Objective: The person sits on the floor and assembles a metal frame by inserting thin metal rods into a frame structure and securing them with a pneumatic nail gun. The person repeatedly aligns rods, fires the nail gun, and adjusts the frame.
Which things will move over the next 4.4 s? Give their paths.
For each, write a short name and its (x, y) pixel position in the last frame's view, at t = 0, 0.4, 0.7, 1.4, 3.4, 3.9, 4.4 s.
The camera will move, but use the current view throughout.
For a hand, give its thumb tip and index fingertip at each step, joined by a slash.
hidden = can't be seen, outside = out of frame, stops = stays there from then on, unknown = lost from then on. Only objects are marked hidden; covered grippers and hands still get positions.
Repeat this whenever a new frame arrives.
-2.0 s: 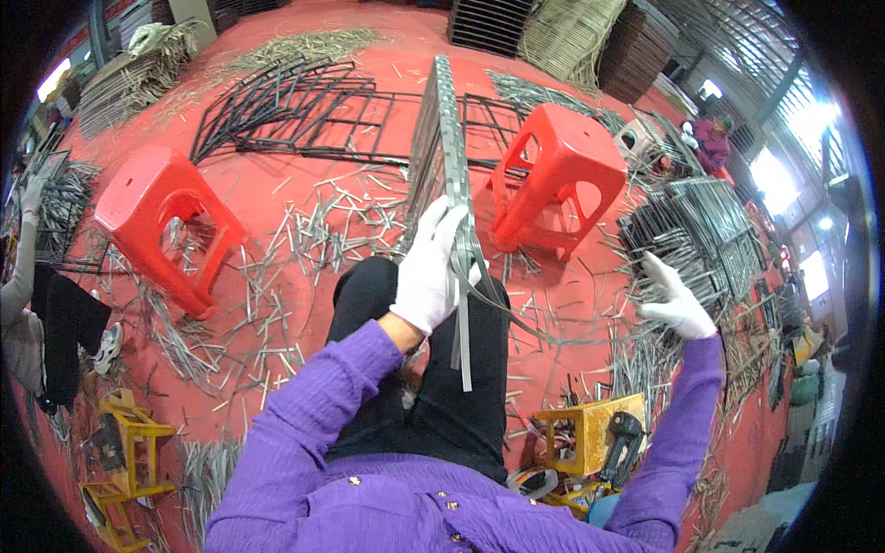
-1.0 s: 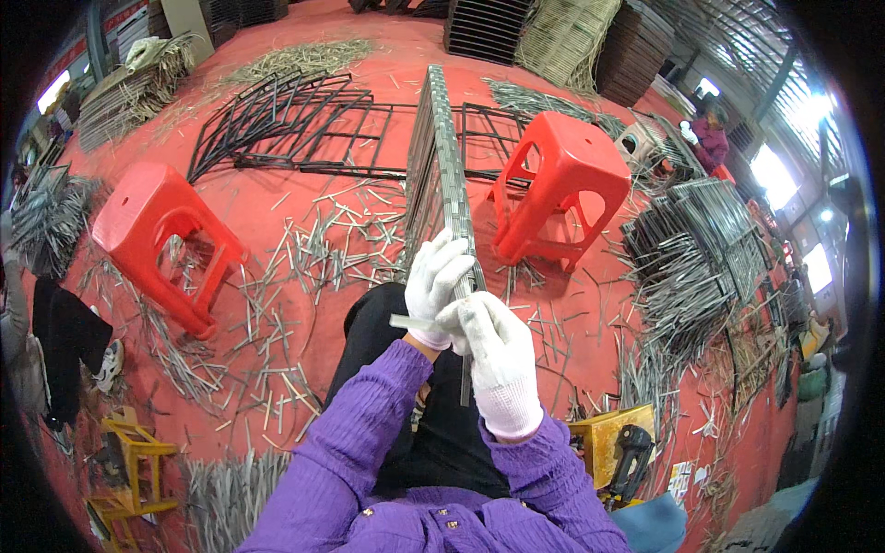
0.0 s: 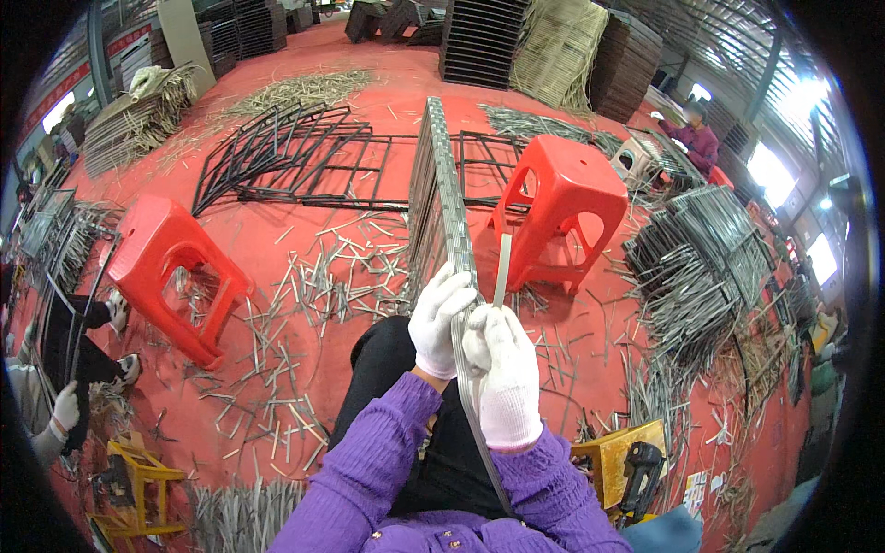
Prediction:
metal frame panel woven with grey strips: (440, 214) (443, 216) (443, 218) (449, 219) (463, 253) (450, 257) (447, 259)
black pneumatic nail gun: (640, 474) (640, 474) (640, 474) (640, 474) (627, 421) (468, 428) (442, 423)
left hand: (471, 307)/(473, 296) (468, 309)/(467, 296) (467, 309)/(464, 295) (468, 307)/(463, 293) (463, 347)/(463, 355) (435, 342)/(436, 333) (430, 353)/(431, 331)
right hand: (495, 313)/(474, 321) (493, 350)/(479, 340) (486, 352)/(478, 359) (489, 345)/(481, 352) (600, 459)/(598, 442) (481, 455)/(491, 399) (465, 451)/(465, 394)

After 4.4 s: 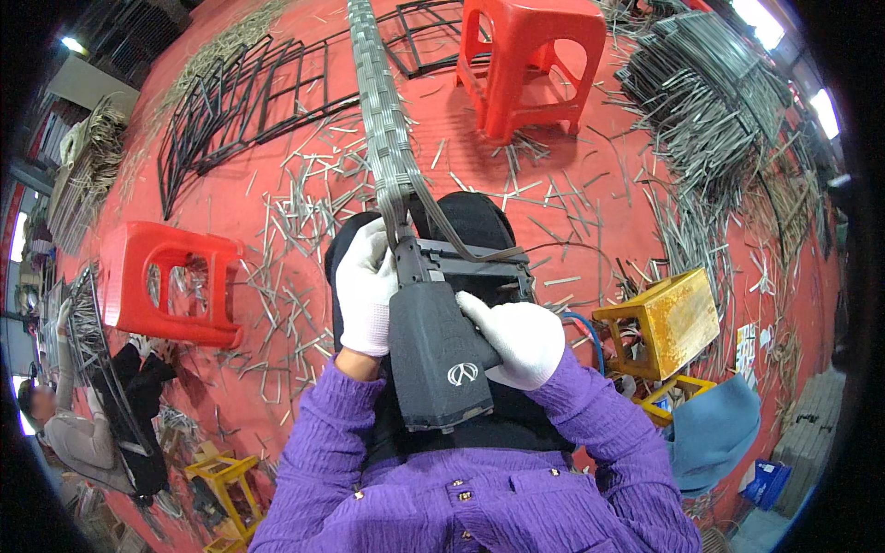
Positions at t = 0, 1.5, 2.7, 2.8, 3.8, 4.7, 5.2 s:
metal frame panel woven with grey strips: (386, 131) (399, 138) (370, 118) (368, 117) (382, 129) (361, 103) (364, 88)
black pneumatic nail gun: (442, 332) (694, 322) stops
metal scissors: hidden (557, 345) (520, 240) (478, 252) (475, 237) hidden hidden
left hand: (405, 250)/(399, 223) (338, 207)/(316, 171) (393, 264)/(412, 277) (394, 266)/(413, 279) (400, 277)/(415, 287) outside outside
right hand: (482, 357)/(457, 290) (558, 347)/(560, 349) (527, 264)/(505, 245) (507, 277)/(481, 249) (502, 262)/(480, 242) (439, 225)/(440, 219) (370, 31)/(369, 46)

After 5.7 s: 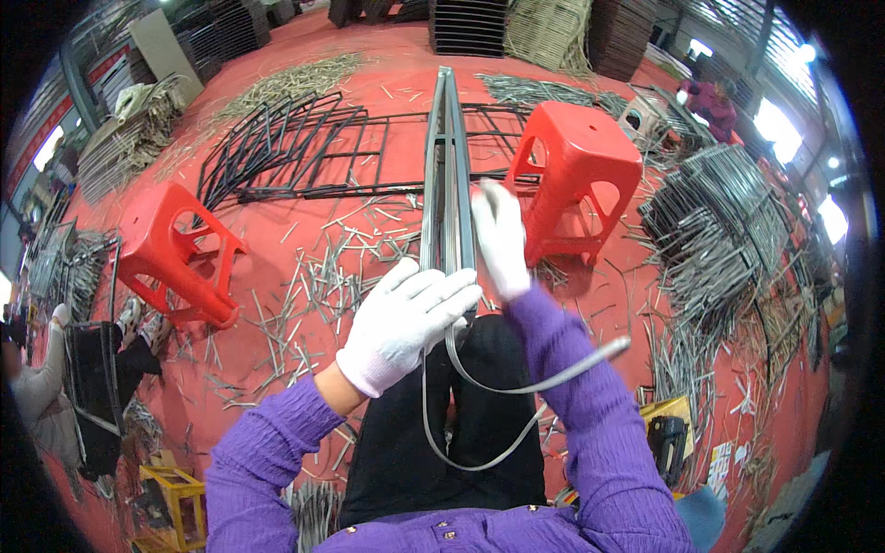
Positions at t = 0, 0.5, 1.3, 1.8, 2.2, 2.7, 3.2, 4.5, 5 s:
metal frame panel woven with grey strips: (448, 194) (455, 201) (465, 213) (447, 206) (463, 216) (460, 232) (462, 236) (450, 236) (464, 239)
black pneumatic nail gun: (666, 445) (666, 445) (666, 445) (666, 445) (666, 445) (666, 445) (666, 445) (668, 440) (629, 410)
left hand: (457, 325)/(476, 289) (448, 310)/(485, 281) (445, 316)/(481, 290) (431, 319)/(436, 296) (423, 322)/(438, 306) (419, 342)/(453, 326) (434, 307)/(443, 298) (470, 325)/(463, 320) (485, 325)/(479, 321)
right hand: (482, 202)/(481, 200) (530, 374)/(464, 410) (466, 362)/(458, 358) (433, 298)/(431, 282) (446, 306)/(451, 273) (428, 363)/(433, 362) (443, 354)/(434, 364) (649, 456)/(670, 449) (613, 437)/(616, 422)

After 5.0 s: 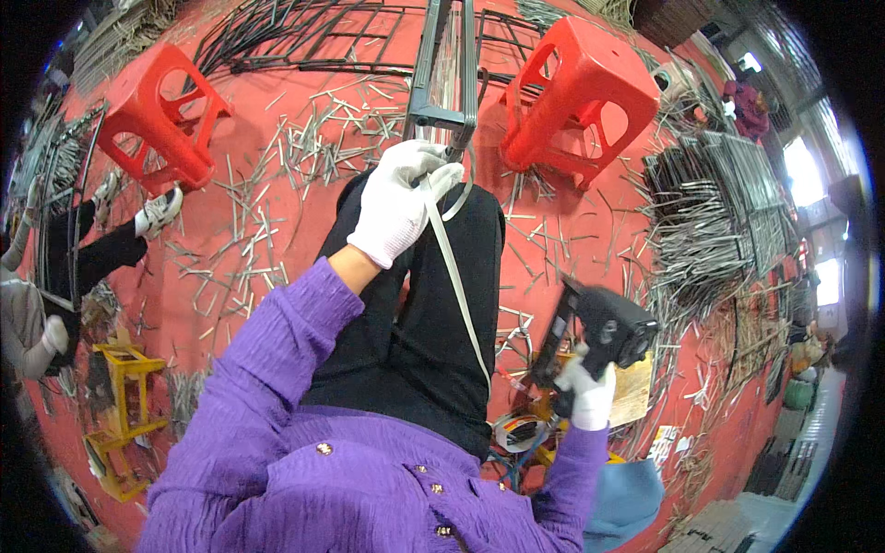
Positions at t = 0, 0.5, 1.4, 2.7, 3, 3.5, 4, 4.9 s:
metal frame panel woven with grey strips: (445, 83) (432, 79) (409, 77) (424, 80) (406, 83) (368, 95) (373, 69) (347, 81)
black pneumatic nail gun: (595, 336) (433, 256) (574, 308) (608, 399) stops
left hand: (451, 180)/(445, 177) (434, 180)/(430, 174) (409, 213)/(408, 191) (343, 90)/(341, 51) (323, 133)/(305, 100) (296, 94)/(269, 101) (264, 78)/(274, 61) (265, 83)/(252, 103)
right hand: (570, 365)/(577, 348) (440, 296)/(470, 233) (564, 347)/(565, 333) (546, 337)/(562, 323) (541, 317)/(556, 303) (650, 408)/(656, 409) (595, 416)/(626, 413) (602, 422)/(611, 423)

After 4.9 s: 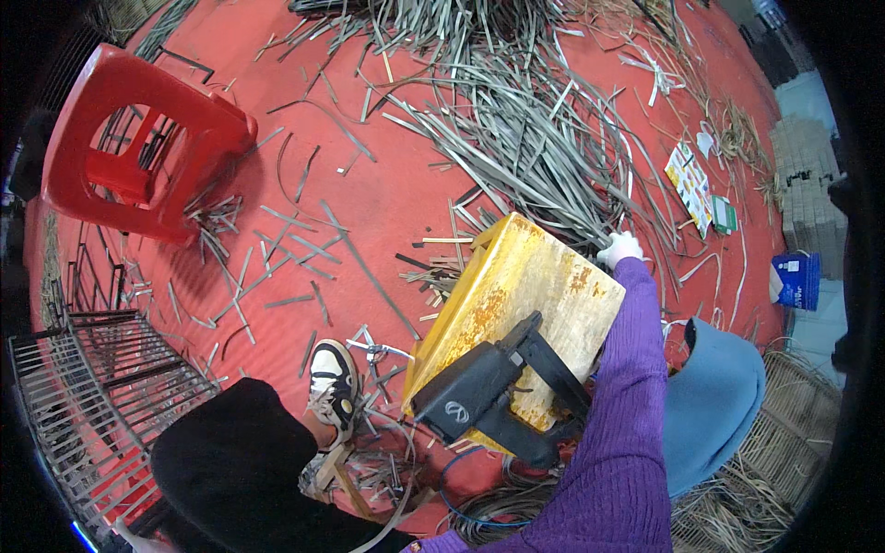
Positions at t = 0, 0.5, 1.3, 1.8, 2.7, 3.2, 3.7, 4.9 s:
metal frame panel woven with grey strips: (104, 422) (106, 443) (78, 464) hidden hidden hidden hidden hidden
bundle of grey rattan strips: (539, 159) (582, 171) (761, 134) hidden outside outside outside outside
left hand: (113, 518)/(126, 512) (124, 512)/(128, 505) (130, 505)/(119, 509) unknown
right hand: (599, 258)/(612, 241) (633, 204)/(640, 196) unknown

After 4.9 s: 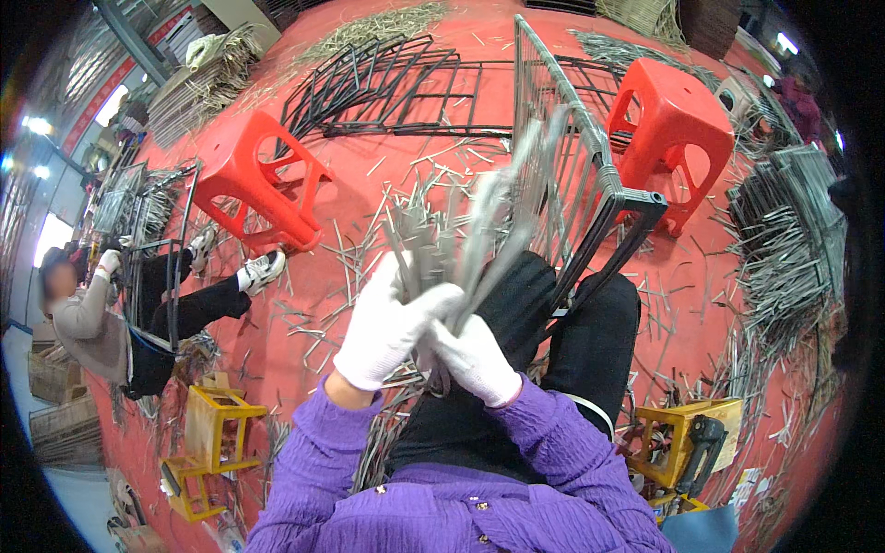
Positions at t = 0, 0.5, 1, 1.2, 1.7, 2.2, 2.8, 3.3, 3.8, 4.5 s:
bundle of grey rattan strips: (442, 270) (442, 274) (467, 287) (463, 288) (434, 261) (463, 267) (464, 283) (417, 263) (409, 259) (424, 267)
left hand: (439, 286)/(432, 260) (445, 284)/(452, 276) (429, 317)/(441, 344) (429, 309)/(439, 337) (430, 290)/(440, 269) (449, 315)/(453, 282) (466, 338)/(462, 344) (425, 261)/(430, 265) (409, 244)/(418, 262) (410, 253)/(443, 262)
right hand: (418, 319)/(412, 330) (433, 313)/(421, 320) (472, 247)/(457, 213) (465, 254)/(445, 230) (420, 324)/(425, 279) (461, 282)/(461, 279) (455, 277)/(435, 262) (446, 305)/(432, 321) (466, 300)/(446, 309) (468, 302)/(457, 298)

